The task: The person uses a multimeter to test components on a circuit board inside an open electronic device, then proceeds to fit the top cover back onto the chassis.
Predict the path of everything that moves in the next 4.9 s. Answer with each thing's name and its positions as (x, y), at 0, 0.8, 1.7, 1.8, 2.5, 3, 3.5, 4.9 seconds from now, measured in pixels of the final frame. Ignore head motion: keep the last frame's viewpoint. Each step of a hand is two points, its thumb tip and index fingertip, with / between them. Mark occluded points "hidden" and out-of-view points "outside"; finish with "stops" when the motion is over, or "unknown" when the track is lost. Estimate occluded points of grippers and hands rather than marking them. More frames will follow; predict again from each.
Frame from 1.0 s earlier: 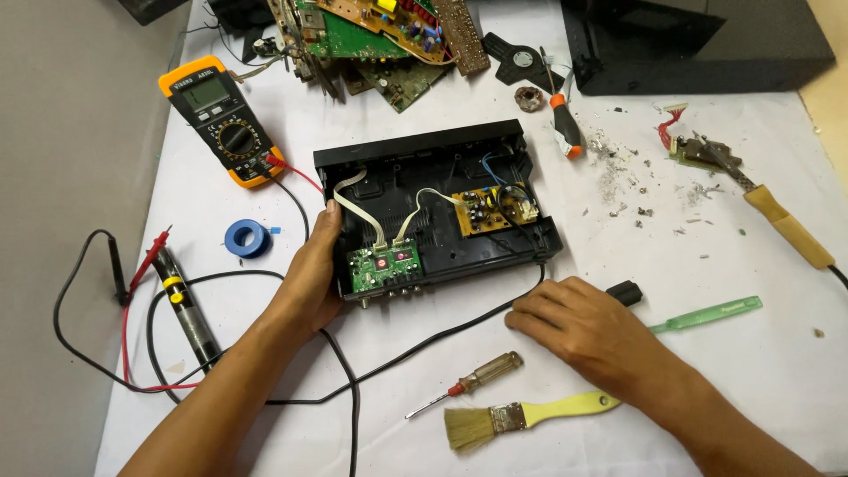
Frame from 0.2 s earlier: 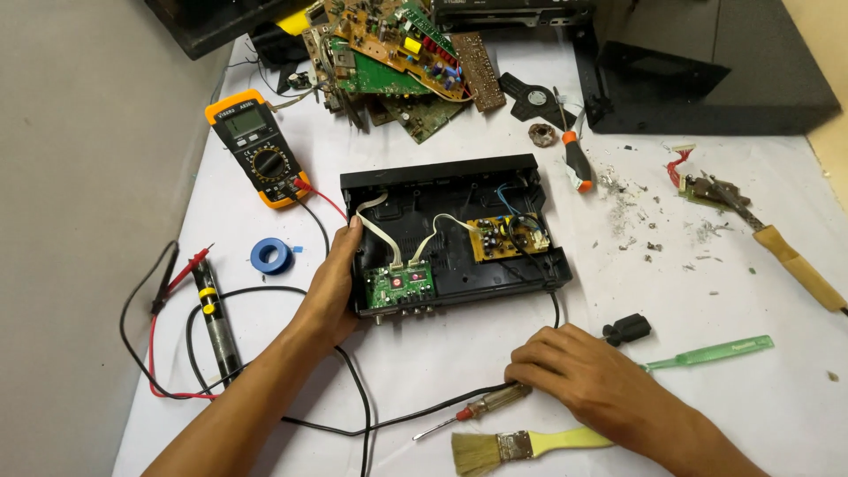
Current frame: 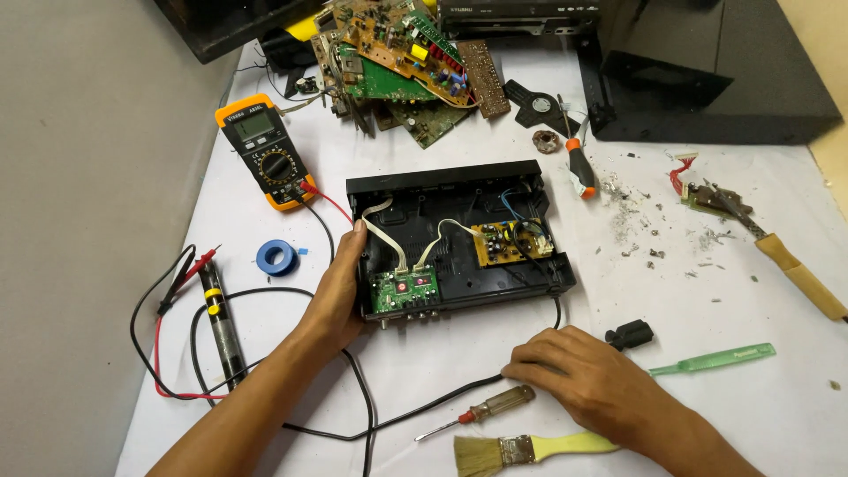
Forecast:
black device chassis with circuit boards: (457, 241) (449, 245) (454, 240) (454, 241) (451, 242) (442, 260) (433, 290) (433, 290)
black metal top cover: (665, 50) (665, 50) (665, 50) (665, 50) outside (692, 105) (538, 266) (501, 252)
left hand: (358, 219)/(384, 232) (408, 275)/(381, 224) (412, 275)/(383, 223) (411, 273)/(384, 223) (412, 254)/(371, 223) (391, 257)/(344, 215) (352, 248)/(343, 182) (365, 249)/(334, 191)
right hand: (537, 374)/(507, 368) (544, 356)/(524, 341) (640, 237)/(637, 212) (693, 149)/(697, 115) (700, 62)/(705, 47) (723, 197)/(739, 193) (658, 240)/(665, 218) (653, 275)/(656, 196)

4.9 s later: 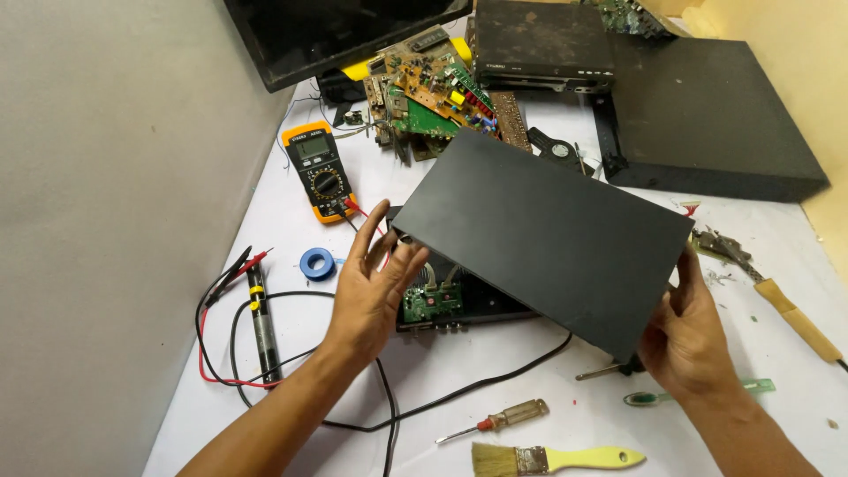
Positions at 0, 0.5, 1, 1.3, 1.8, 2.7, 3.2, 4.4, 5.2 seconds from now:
black device chassis with circuit boards: (470, 297) (470, 297) (470, 297) (470, 297) (470, 297) (470, 297) (470, 297) (489, 257) (487, 232)
black metal top cover: (546, 241) (528, 273) (519, 355) (512, 243) (494, 241) (483, 256) (486, 257) (487, 255) (486, 229)
left hand: (410, 251)/(382, 202) (455, 296)/(443, 226) (451, 291)/(476, 281) (392, 249)/(416, 213) (409, 291)/(420, 235) (405, 325)/(417, 250) (400, 333)/(417, 253) (405, 279)/(398, 205) (402, 241)/(369, 165)
right hand: (659, 291)/(661, 228) (606, 417)/(616, 388) (667, 316)/(643, 313) (655, 248)/(635, 245) (601, 242)/(589, 238) (581, 287)/(552, 256) (570, 308)/(553, 263) (599, 300)/(569, 246) (594, 264)/(585, 222)

